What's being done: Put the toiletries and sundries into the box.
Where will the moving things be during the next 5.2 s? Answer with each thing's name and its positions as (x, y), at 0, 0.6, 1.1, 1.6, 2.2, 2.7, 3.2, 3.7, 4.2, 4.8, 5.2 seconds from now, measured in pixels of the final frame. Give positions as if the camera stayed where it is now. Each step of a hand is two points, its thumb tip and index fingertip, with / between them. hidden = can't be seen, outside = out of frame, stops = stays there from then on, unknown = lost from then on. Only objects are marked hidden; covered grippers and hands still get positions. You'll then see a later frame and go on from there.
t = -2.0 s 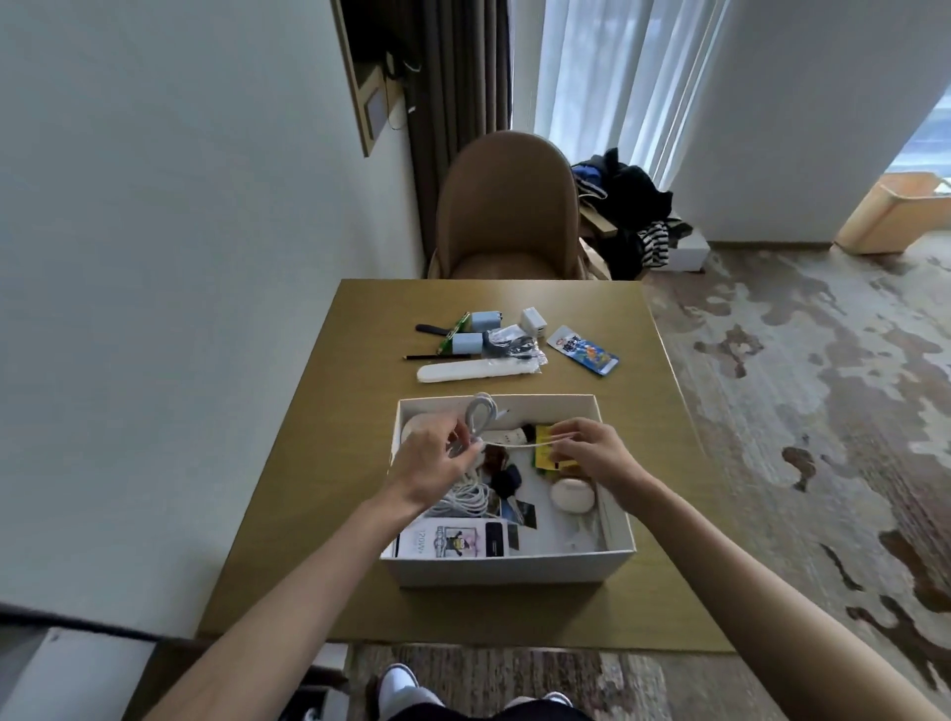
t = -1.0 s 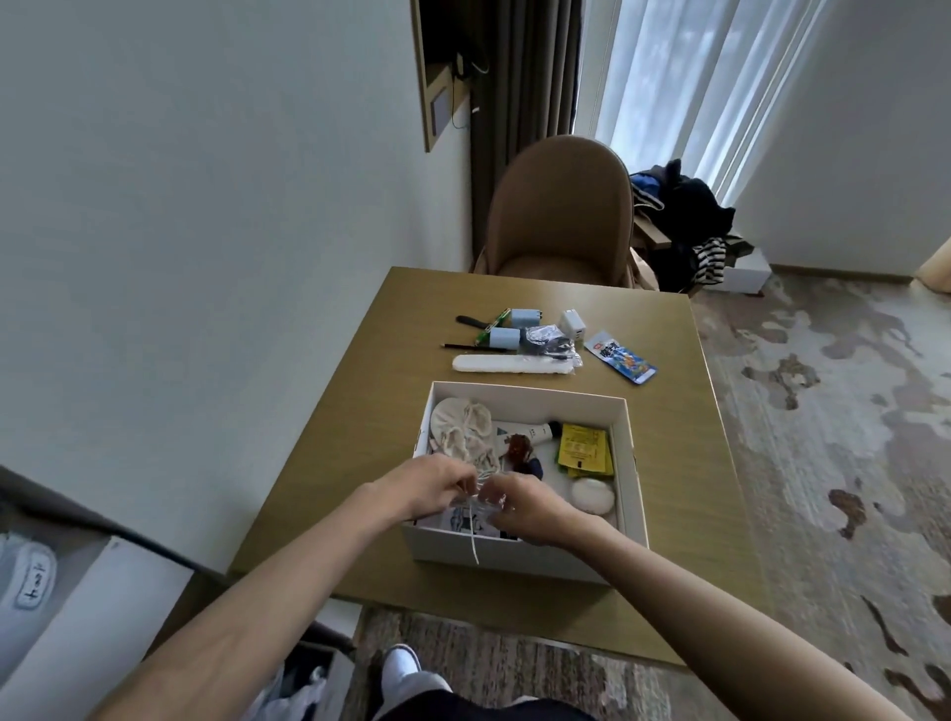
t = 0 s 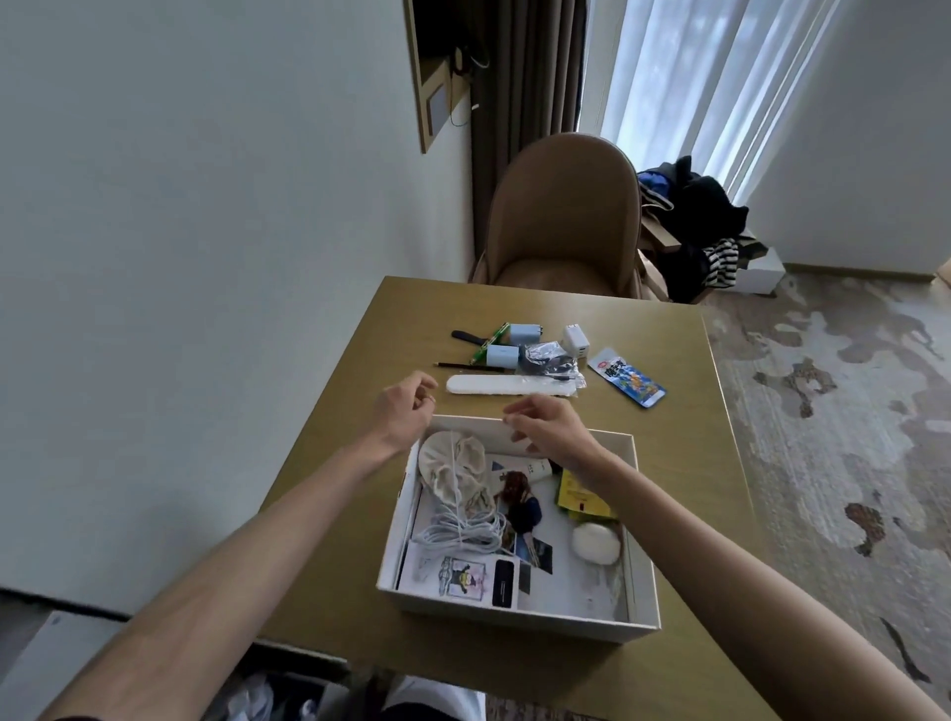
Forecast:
light blue charger block: (502, 357) (496, 351) (517, 328) (601, 346) (578, 444) (544, 588) (545, 601) stops
light blue charger block: (525, 334) (525, 334) (525, 334) (528, 333) (530, 382) (514, 507) (531, 524) (596, 569) (611, 596) (600, 607) (600, 607)
left hand: (427, 397)/(434, 388) (446, 352)/(453, 353) (477, 321)/(486, 315) (524, 334)/(519, 327) (531, 392)/(522, 369) (519, 518)/(505, 483) (529, 529)/(528, 504) (594, 584)/(594, 553) (618, 610)/(609, 582) (596, 518)/(599, 515) (534, 375)/(539, 379)
right hand: (510, 420)/(504, 416) (506, 355)/(501, 340) (513, 334)/(525, 324) (590, 355)/(605, 347) (574, 464)/(578, 441) (552, 591)/(554, 591) (594, 527)/(587, 509) (644, 520)/(644, 505) (646, 503)/(638, 485) (642, 469)/(628, 452) (612, 397)/(600, 385)

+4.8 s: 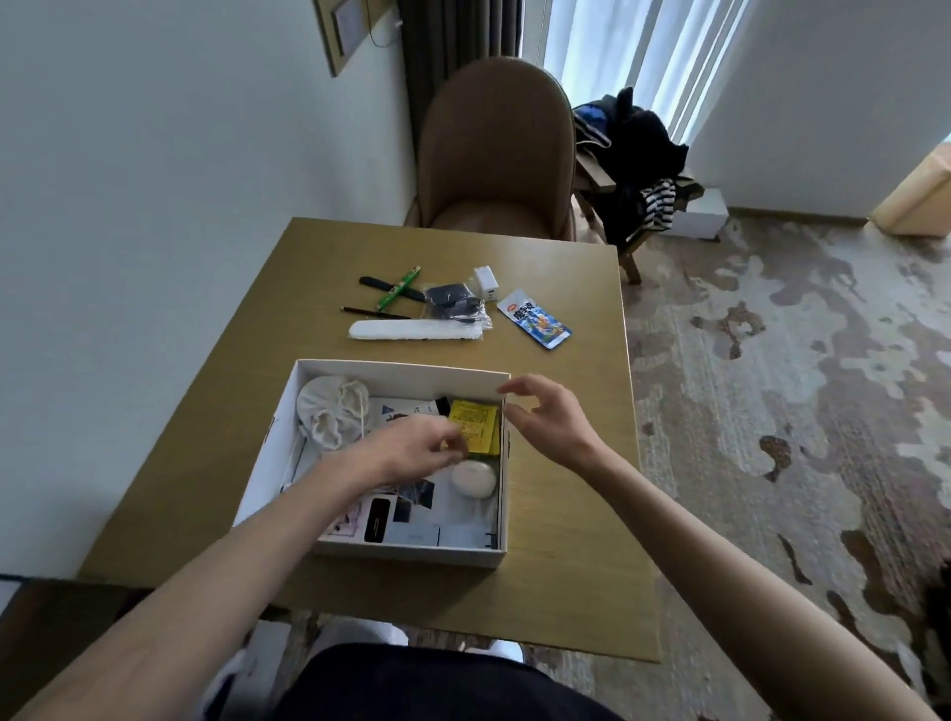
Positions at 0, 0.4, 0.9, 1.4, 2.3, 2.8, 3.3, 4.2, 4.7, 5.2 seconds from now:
small white charger: (484, 281) (484, 281) (483, 275) (484, 266) (430, 398) (420, 503) stops
black power adapter in plastic bag: (452, 302) (452, 302) (453, 300) (467, 308) (347, 364) (352, 440) (353, 475) (463, 387) (463, 415) (470, 418)
left hand: (462, 454)/(468, 451) (419, 316)/(426, 320) (427, 283)/(430, 274) (463, 310)/(446, 287) (359, 384)/(336, 352) (341, 470)/(330, 428) (325, 504)/(339, 461) (451, 410)/(462, 363) (452, 430)/(459, 376) (459, 422)/(469, 383)
right hand: (507, 405)/(497, 389) (497, 336)/(488, 325) (472, 270)/(494, 268) (483, 255)/(486, 259) (427, 394)/(429, 390) (418, 507)/(411, 498) (429, 444)/(420, 439) (517, 411)/(508, 406) (531, 372)/(525, 376) (507, 374)/(504, 379)

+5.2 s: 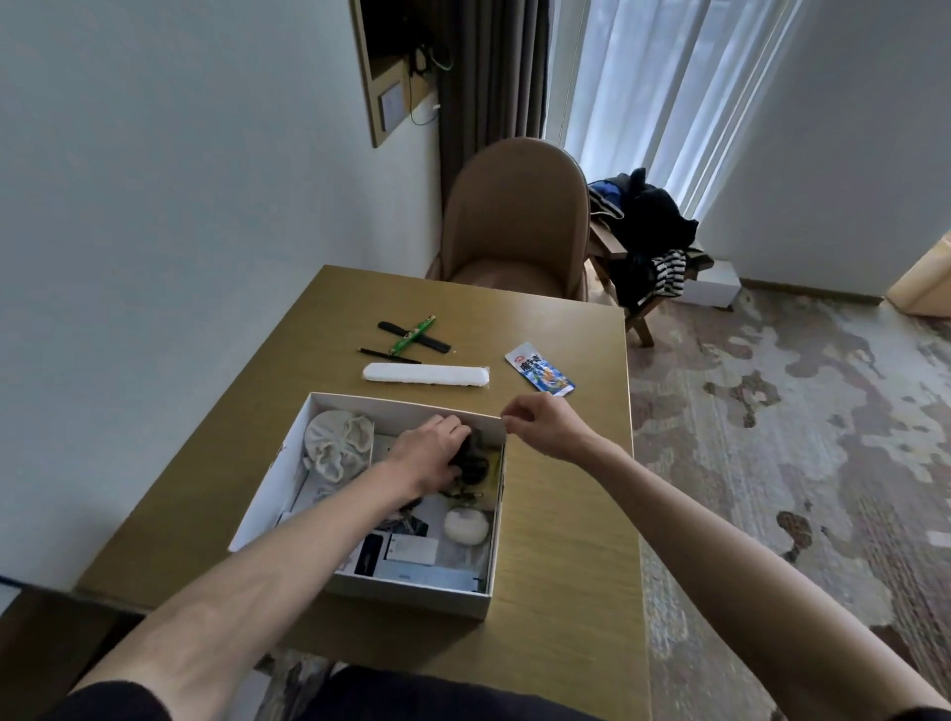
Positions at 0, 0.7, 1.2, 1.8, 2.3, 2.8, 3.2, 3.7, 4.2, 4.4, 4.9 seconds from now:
black power adapter in plastic bag: (468, 461) (433, 473) stops
long white wrapped case: (426, 375) (411, 372) (425, 399) (449, 323) (398, 367) (385, 426) (382, 427) (399, 433) stops
green pen: (413, 334) (413, 334) (423, 322) (392, 307) (312, 387) (316, 462) (334, 494) (373, 541) (326, 562) stops
left hand: (457, 463)/(469, 426) (365, 351)/(367, 344) (419, 335)/(412, 325) (390, 311)/(394, 307) (294, 402)/(300, 390) (297, 471)/(312, 455) (317, 497)/(331, 481) (349, 531)/(368, 526) (352, 455)/(363, 453) (353, 389)/(366, 391) (374, 347)/(378, 343)
right hand: (505, 419)/(503, 423) (441, 363)/(446, 359) (454, 394)/(455, 374) (467, 345)/(470, 327) (415, 410)/(415, 394) (425, 443)/(427, 426) (423, 436)/(428, 428) (421, 508)/(420, 506) (430, 469)/(426, 466) (456, 406)/(452, 410) (440, 355)/(436, 360)

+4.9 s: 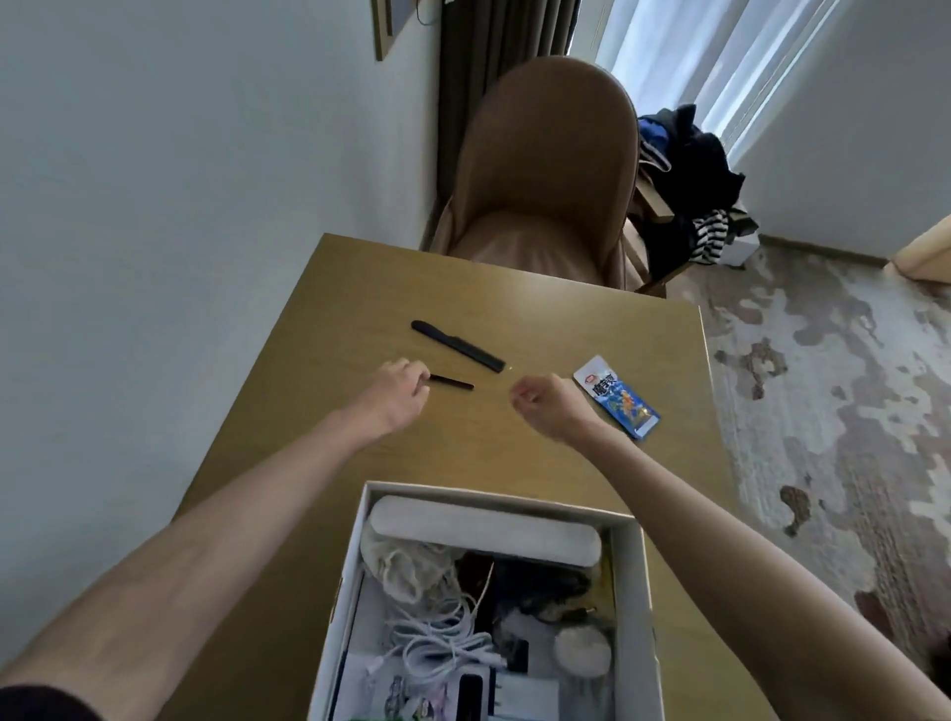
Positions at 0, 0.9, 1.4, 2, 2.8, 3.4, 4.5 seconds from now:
thin black pencil: (441, 381) (425, 355) (422, 462) (447, 425) (411, 422) (416, 407) (440, 515)
black comb: (459, 345) (484, 346) (585, 496) (443, 481) (480, 464) (492, 433) (464, 719)
left hand: (428, 384)/(429, 373) (415, 367)/(418, 354) (412, 493)/(428, 478) (430, 437)/(446, 430) (400, 427)/(414, 419) (395, 418)/(408, 405) (417, 539)/(443, 519)
right hand: (517, 398)/(508, 400) (507, 361)/(509, 358) (604, 470)/(582, 459) (586, 462)/(576, 455) (471, 470)/(480, 465) (494, 429)/(495, 428) (489, 655)/(470, 651)

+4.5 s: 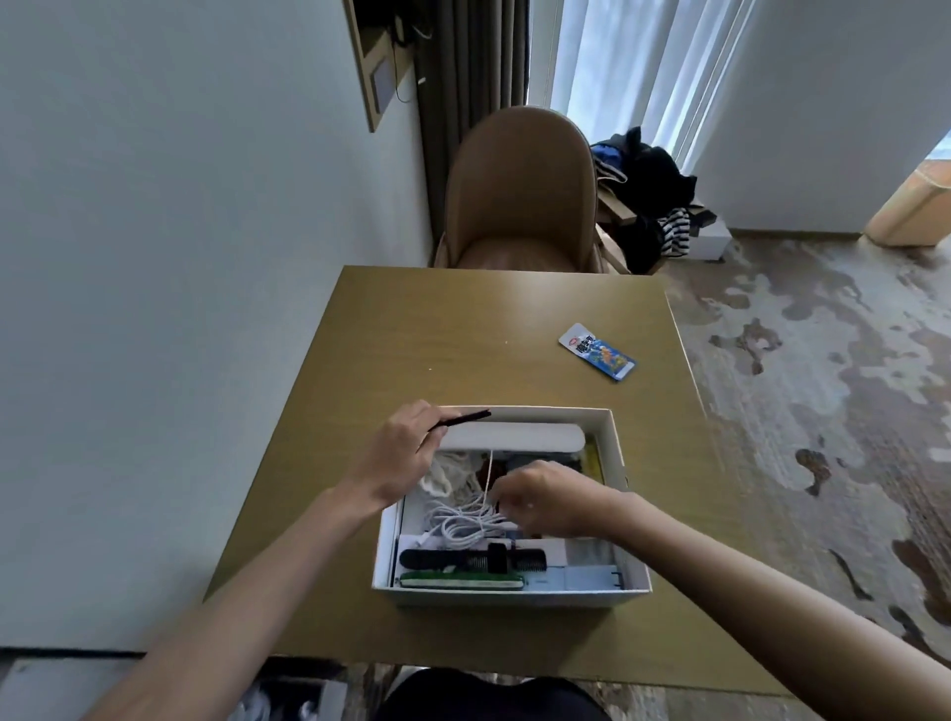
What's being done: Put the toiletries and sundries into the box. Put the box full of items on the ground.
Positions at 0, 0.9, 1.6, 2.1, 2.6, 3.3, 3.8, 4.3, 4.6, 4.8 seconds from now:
white cardboard box: (508, 505) (508, 505) (508, 505) (508, 505) (508, 505) (508, 505) (507, 510) (510, 508) (571, 507) (707, 493)
coiled white cable: (467, 522) (467, 522) (467, 522) (467, 522) (467, 522) (468, 516) (468, 512) (470, 512) (527, 507) (657, 499)
light blue charger block: (545, 580) (545, 580) (545, 580) (545, 580) (545, 580) (545, 580) (559, 575) (562, 574) (631, 575) (769, 569)
light blue charger block: (590, 578) (590, 578) (590, 578) (590, 578) (590, 578) (590, 578) (595, 574) (598, 574) (667, 575) (808, 570)
small white charger: (551, 550) (551, 550) (551, 550) (551, 550) (551, 550) (551, 550) (543, 549) (548, 548) (609, 548) (740, 541)
black power adapter in plastic bag: (532, 462) (532, 462) (532, 462) (532, 462) (532, 462) (532, 462) (538, 474) (540, 476) (601, 473) (725, 470)
long white wrapped case: (507, 437) (507, 437) (507, 437) (507, 437) (507, 437) (507, 437) (495, 438) (497, 439) (554, 433) (679, 428)
green pen: (461, 578) (461, 578) (461, 578) (461, 578) (461, 578) (461, 578) (455, 582) (460, 584) (525, 581) (672, 576)
thin black pencil: (458, 419) (469, 505) (469, 505) (469, 505) (469, 505) (469, 505) (475, 505) (476, 505) (535, 501) (661, 492)
black comb: (473, 559) (473, 559) (473, 559) (473, 559) (473, 559) (473, 559) (522, 569) (529, 569) (607, 571) (758, 567)
blue snack packet: (597, 352) (597, 352) (590, 345) (600, 360) (580, 401) (463, 544) (457, 550) (460, 549) (522, 546) (655, 538)
left hand: (442, 428)/(459, 414) (471, 420)/(491, 420) (552, 392)/(551, 408) (552, 417)/(545, 427) (474, 403)/(476, 410) (407, 504)/(384, 471) (403, 494)/(394, 485) (401, 492)/(399, 499) (461, 486)/(465, 493) (598, 478)/(606, 493)
right hand: (505, 504)/(492, 508) (610, 425)/(599, 419) (598, 362)/(618, 342) (607, 366)/(617, 366) (598, 402)/(598, 398) (499, 543)/(487, 529) (594, 484)/(613, 448) (610, 511)/(618, 527) (678, 514)/(685, 525) (810, 507)/(822, 521)

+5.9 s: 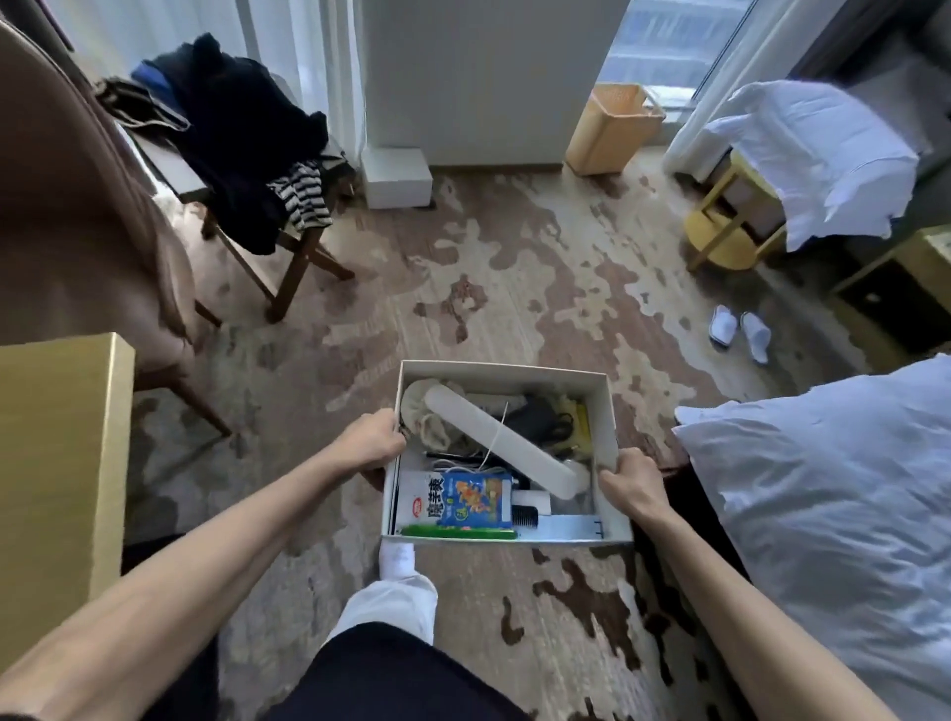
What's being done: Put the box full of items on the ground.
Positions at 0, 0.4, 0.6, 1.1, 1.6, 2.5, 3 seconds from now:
white cardboard box: (505, 453) (503, 307) (498, 246) (483, 142) (454, 80) (410, 122) (394, 147)
coiled white cable: (464, 465) (473, 314) (471, 250) (463, 150) (440, 85) (398, 124) (382, 147)
light blue charger block: (544, 528) (528, 359) (525, 287) (508, 173) (478, 105) (429, 139) (408, 163)
light blue charger block: (580, 528) (555, 364) (547, 289) (526, 174) (494, 106) (442, 139) (420, 164)
small white charger: (532, 501) (520, 345) (515, 276) (501, 167) (471, 101) (424, 137) (405, 160)
black power adapter in plastic bag: (535, 424) (526, 290) (515, 228) (498, 131) (465, 72) (418, 115) (402, 140)
long white wrapped case: (502, 442) (499, 302) (493, 242) (480, 143) (452, 82) (408, 120) (392, 145)
green pen: (458, 532) (463, 361) (469, 294) (465, 182) (442, 113) (401, 144) (383, 166)
thin black pencil: (461, 458) (469, 313) (467, 253) (459, 152) (432, 89) (395, 127) (379, 149)
black comb: (523, 516) (519, 330) (520, 255) (501, 140) (470, 71) (420, 115) (402, 142)
blue snack packet: (456, 500) (466, 329) (469, 264) (464, 155) (439, 86) (398, 123) (382, 147)
left hand: (399, 435)/(393, 442) (426, 277)/(420, 285) (428, 220)/(421, 228) (428, 127)/(422, 130) (412, 61)/(407, 66) (372, 112)/(372, 113) (358, 138)/(355, 140)
right hand: (603, 478)/(606, 485) (574, 322)/(580, 328) (561, 254)/(567, 258) (537, 144)/(539, 143) (499, 79)/(503, 83) (444, 117)/(448, 118) (428, 143)/(430, 142)

